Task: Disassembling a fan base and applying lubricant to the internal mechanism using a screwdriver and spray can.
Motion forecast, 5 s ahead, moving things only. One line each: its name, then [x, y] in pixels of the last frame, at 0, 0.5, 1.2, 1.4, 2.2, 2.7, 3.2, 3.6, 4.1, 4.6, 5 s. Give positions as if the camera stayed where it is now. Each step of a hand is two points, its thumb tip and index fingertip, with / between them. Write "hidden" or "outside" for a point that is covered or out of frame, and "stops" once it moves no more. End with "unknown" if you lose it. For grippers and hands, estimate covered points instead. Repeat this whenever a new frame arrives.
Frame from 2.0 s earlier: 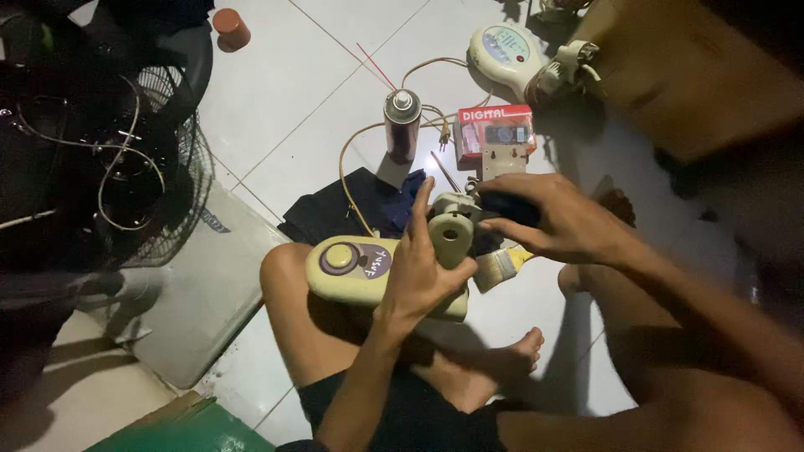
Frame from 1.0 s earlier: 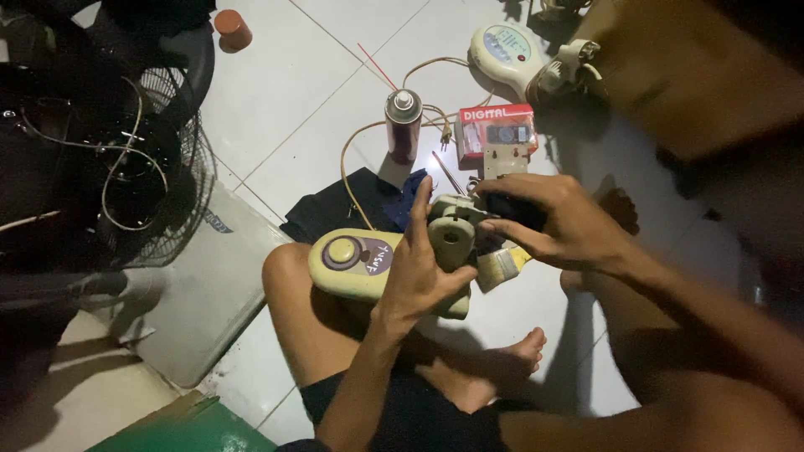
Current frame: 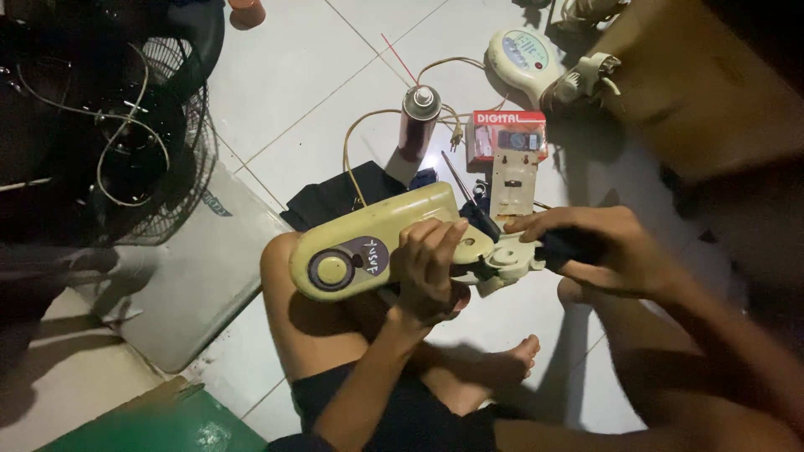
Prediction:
yellowish plastic fan base with purple dial: [383, 244] [383, 243] [410, 262] [413, 265] [429, 269] [426, 267] [428, 270] stops
dark wiping rag: [572, 247] [549, 261] [535, 235] [541, 229] [549, 220] [545, 225] [545, 224] [529, 218] [528, 218] [536, 215] [549, 202]
left hand: [476, 261]/[464, 221] [493, 259]/[474, 228] [492, 276]/[464, 211] [493, 268]/[475, 203] [497, 261]/[469, 201] [496, 259]/[467, 192] [495, 256]/[456, 199] [498, 252]/[461, 189] [494, 252]/[461, 191] [500, 239]/[456, 184] [506, 249]/[469, 184]
right hand: [564, 269]/[533, 238] [540, 289]/[511, 241] [527, 252]/[508, 219] [513, 242]/[503, 209] [514, 229]/[499, 206] [513, 225]/[494, 200] [514, 220]/[492, 191] [501, 236]/[490, 185] [500, 233]/[489, 180] [516, 217]/[506, 203] [512, 208]/[503, 179]

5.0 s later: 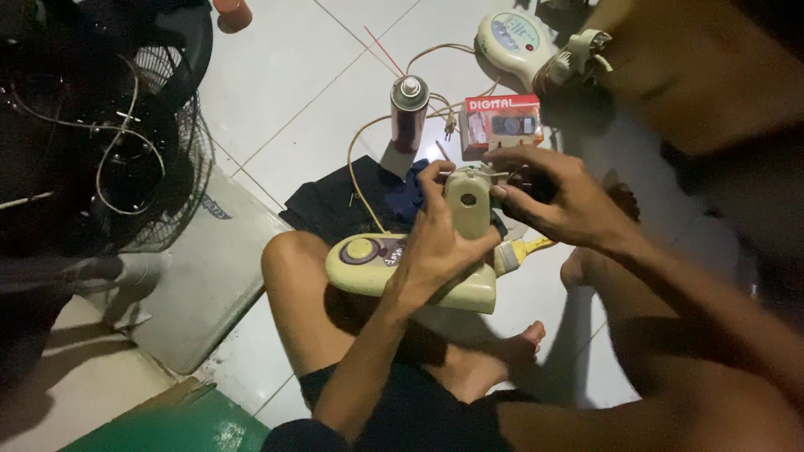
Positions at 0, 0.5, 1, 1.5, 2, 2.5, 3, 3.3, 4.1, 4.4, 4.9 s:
yellowish plastic fan base with purple dial: [425, 261] [424, 257] [432, 257] [430, 257] [432, 255] [453, 232] [465, 289] [468, 288] [475, 298] stops
dark wiping rag: [536, 183] [537, 179] [547, 176] [540, 193] [551, 194] [522, 194] [523, 221] [522, 226] [522, 228] [526, 224] [524, 221]
left hand: [496, 234]/[456, 171] [499, 229]/[465, 159] [506, 228]/[476, 172] [506, 229]/[474, 167] [510, 230]/[478, 176] [521, 176]/[454, 126] [441, 174]/[477, 139] [456, 158]/[482, 88] [454, 159]/[494, 156] [467, 142]/[506, 123] [394, 160]/[477, 120]
right hand: [500, 192]/[490, 163] [499, 188]/[489, 157] [510, 183]/[502, 162] [517, 183]/[484, 163] [529, 190]/[500, 167] [501, 235]/[504, 142] [485, 243]/[487, 211] [484, 250]/[477, 210] [487, 255]/[502, 232] [485, 249]/[508, 233] [490, 242]/[508, 229]

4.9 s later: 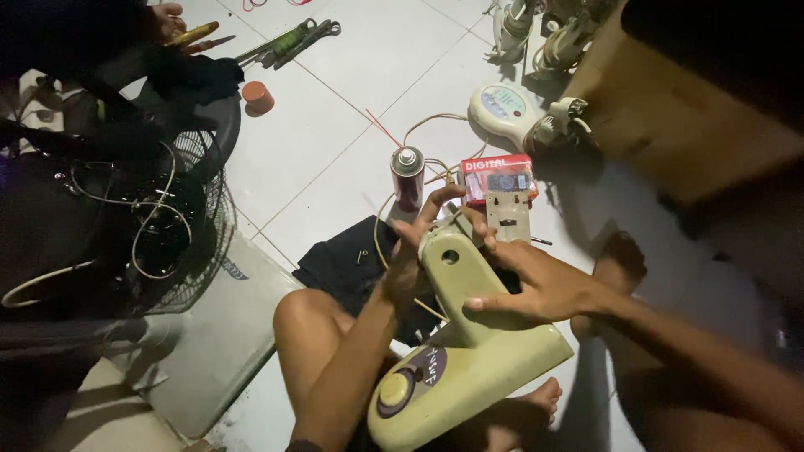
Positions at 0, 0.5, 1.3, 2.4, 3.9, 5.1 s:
yellowish plastic fan base with purple dial: [465, 352] [471, 354] [455, 358] [471, 368] [473, 382] [468, 378]
dark wiping rag: [505, 276] [509, 277] [495, 294] [503, 301] [500, 317] [495, 316]
left hand: [389, 223]/[462, 187] [418, 270]/[475, 215] [413, 290]/[469, 240] [418, 290]/[467, 230] [413, 329]/[476, 284] [406, 314]/[468, 274]
right hand: [475, 296]/[493, 284] [475, 309]/[502, 291] [467, 321]/[464, 299] [478, 323]/[500, 304] [483, 346]/[470, 308] [473, 347]/[484, 316]

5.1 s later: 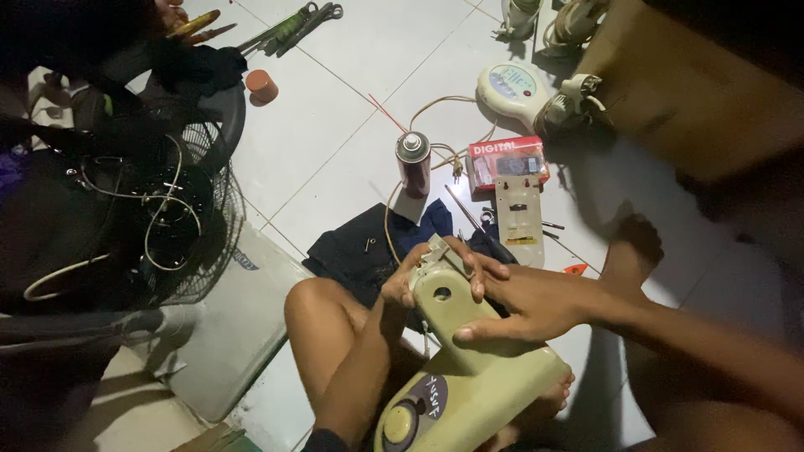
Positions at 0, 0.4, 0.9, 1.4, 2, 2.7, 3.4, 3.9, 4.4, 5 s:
yellowish plastic fan base with purple dial: [470, 370] [463, 369] [447, 331] [443, 316] [372, 288] [329, 264] [433, 305] [425, 288] [441, 272] [449, 268]
dark wiping rag: [498, 306] [501, 304] [508, 216] [494, 236] [481, 255] stops
small round reddish cup: hidden hidden hidden hidden [449, 329] [449, 329] [472, 336] [490, 341] [497, 337] [497, 337]
left hand: [406, 306]/[468, 265] [415, 311]/[477, 256] [459, 312]/[459, 222] [490, 274]/[446, 199] [354, 231]/[331, 181] [272, 210]/[255, 160] [439, 257]/[423, 218] [427, 244]/[417, 213] [434, 234]/[410, 200] [212, 174]/[232, 161]
right hand: [475, 339]/[487, 307] [482, 339]/[500, 305] [482, 241]/[472, 204] [489, 263]/[487, 231] [493, 270]/[480, 248] [510, 344]/[473, 333] [523, 337]/[507, 328] [488, 332]/[484, 321] [460, 294]/[447, 270] [464, 297]/[467, 292]

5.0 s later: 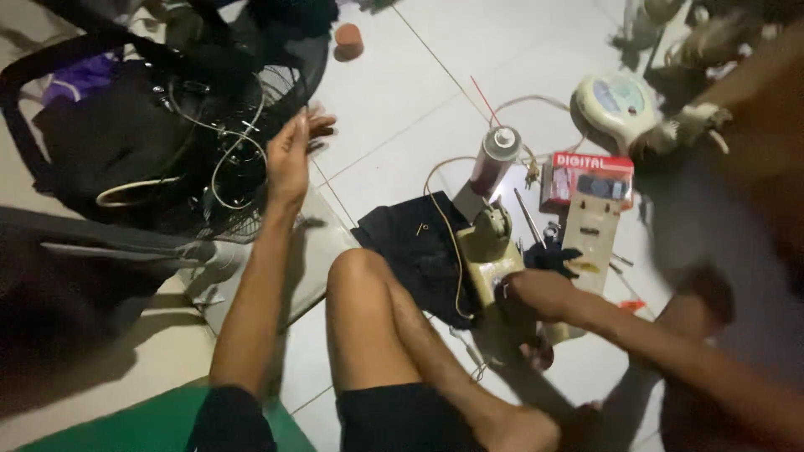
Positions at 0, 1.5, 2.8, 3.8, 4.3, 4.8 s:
dark wiping rag: [550, 259] [568, 275] [598, 245] [584, 240] [579, 239] [587, 249]
left hand: [300, 118]/[320, 108] [519, 270]/[527, 273] outside/[227, 5] unknown
right hand: [513, 300]/[514, 295] [556, 281]/[541, 274] [596, 239]/[597, 236] [596, 227]/[590, 226] [585, 234]/[583, 231] [584, 246]/[587, 227]

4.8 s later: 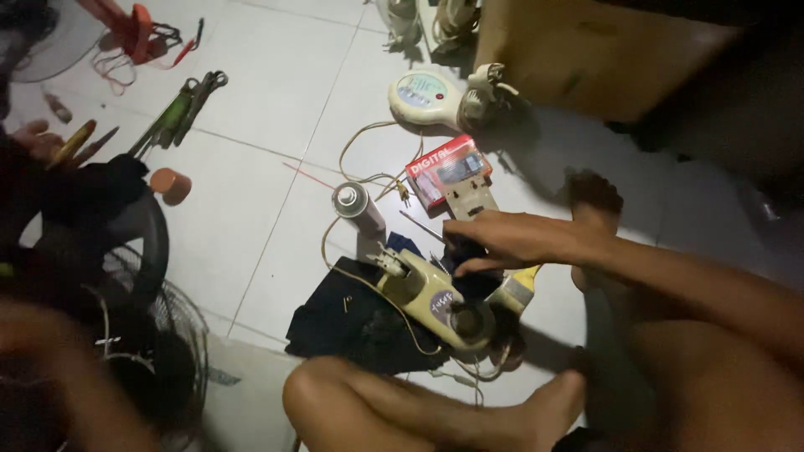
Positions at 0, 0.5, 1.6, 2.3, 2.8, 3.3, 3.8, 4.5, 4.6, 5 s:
yellowish plastic fan base with purple dial: [433, 301] [433, 301] [433, 298] [409, 340] [446, 382] [455, 370] [448, 378] [451, 374] [449, 376] [443, 391]
dark wiping rag: [471, 261] [477, 288] [472, 277] [472, 286] [383, 288] [399, 319] [510, 267] [494, 285] [492, 291] [491, 302]
right hand: [461, 271]/[454, 252] [481, 292]/[461, 281] [491, 283]/[485, 274] [477, 287]/[478, 276] [437, 315]/[400, 307] [453, 310]/[425, 306] [491, 286]/[466, 245] [490, 335]/[439, 276] [491, 342]/[437, 281] [496, 359]/[439, 296]

